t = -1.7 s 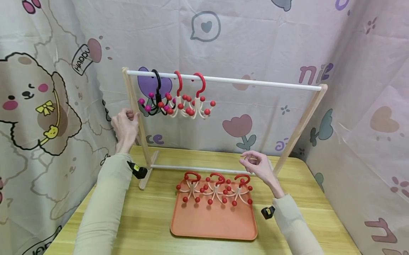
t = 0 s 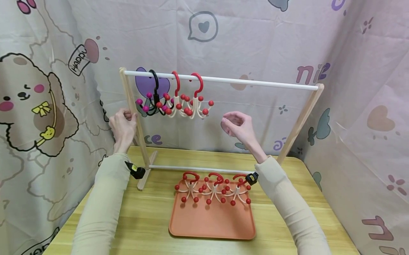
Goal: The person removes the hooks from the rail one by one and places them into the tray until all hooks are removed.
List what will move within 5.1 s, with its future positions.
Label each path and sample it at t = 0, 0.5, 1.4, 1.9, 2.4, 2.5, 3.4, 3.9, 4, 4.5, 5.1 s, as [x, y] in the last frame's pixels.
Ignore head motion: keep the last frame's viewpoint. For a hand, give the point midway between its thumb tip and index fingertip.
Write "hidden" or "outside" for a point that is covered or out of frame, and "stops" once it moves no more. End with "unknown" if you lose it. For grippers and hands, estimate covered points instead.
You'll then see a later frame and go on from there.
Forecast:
red and cream multi-prong hook: [196, 102] [196, 102] [196, 102] [196, 102] [196, 102] [196, 102] [200, 100] [203, 99] [204, 99] [207, 99] [212, 113]
right hand: [220, 119] [216, 112] [206, 101] [199, 92] [194, 89] [194, 89] [200, 86] [205, 85] [206, 85] [212, 88] [218, 108]

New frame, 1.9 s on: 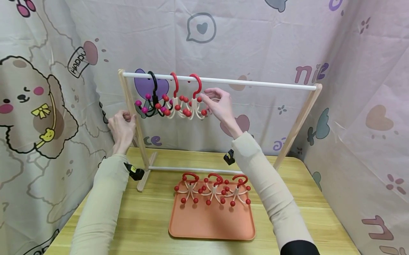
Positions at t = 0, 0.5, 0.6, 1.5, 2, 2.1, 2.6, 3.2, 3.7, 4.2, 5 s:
red and cream multi-prong hook: [195, 103] [195, 103] [195, 103] [199, 101] [201, 100] [202, 100] [205, 99] [211, 114] [209, 141] [201, 168] [189, 202]
right hand: [197, 93] [192, 90] [192, 90] [198, 87] [204, 86] [204, 86] [211, 89] [217, 108] [216, 137] [208, 166] [192, 201]

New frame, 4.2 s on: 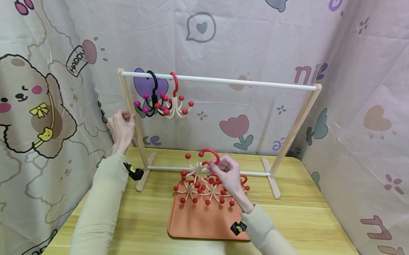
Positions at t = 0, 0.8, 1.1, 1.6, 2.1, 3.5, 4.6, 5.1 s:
red and cream multi-prong hook: [200, 168] [188, 201] [187, 206] [186, 210] stops
right hand: [207, 166] [191, 200] [189, 205] [186, 209] [188, 211] [187, 206] [191, 182] [192, 171]

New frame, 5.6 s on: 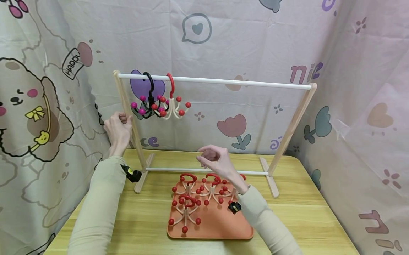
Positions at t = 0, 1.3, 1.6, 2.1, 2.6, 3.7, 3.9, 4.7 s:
red and cream multi-prong hook: [172, 103] [172, 103] [172, 103] [172, 103] [172, 103] [171, 103] [172, 103] [181, 103]
right hand: [193, 157] [192, 124] [188, 118] [182, 109] [176, 100] [165, 89] [165, 89] [176, 89]

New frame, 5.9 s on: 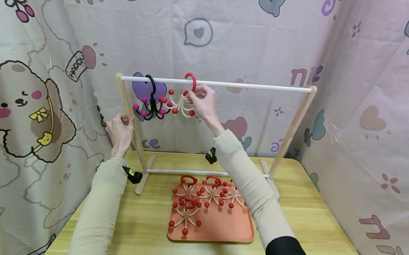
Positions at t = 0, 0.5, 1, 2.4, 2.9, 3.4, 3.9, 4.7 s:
red and cream multi-prong hook: [183, 101] [187, 105] [198, 128] [212, 198] [212, 208] [211, 213] stops
right hand: [185, 90] [192, 98] [206, 124] [221, 196] [220, 204] [218, 209] [215, 211] [215, 211]

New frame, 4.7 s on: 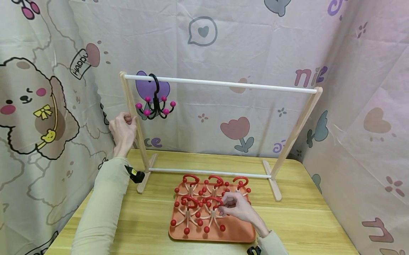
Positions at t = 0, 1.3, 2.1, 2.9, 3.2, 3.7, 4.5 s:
right hand: [217, 211] [217, 205] [216, 191] [212, 169] [208, 160] [202, 144] [191, 126]

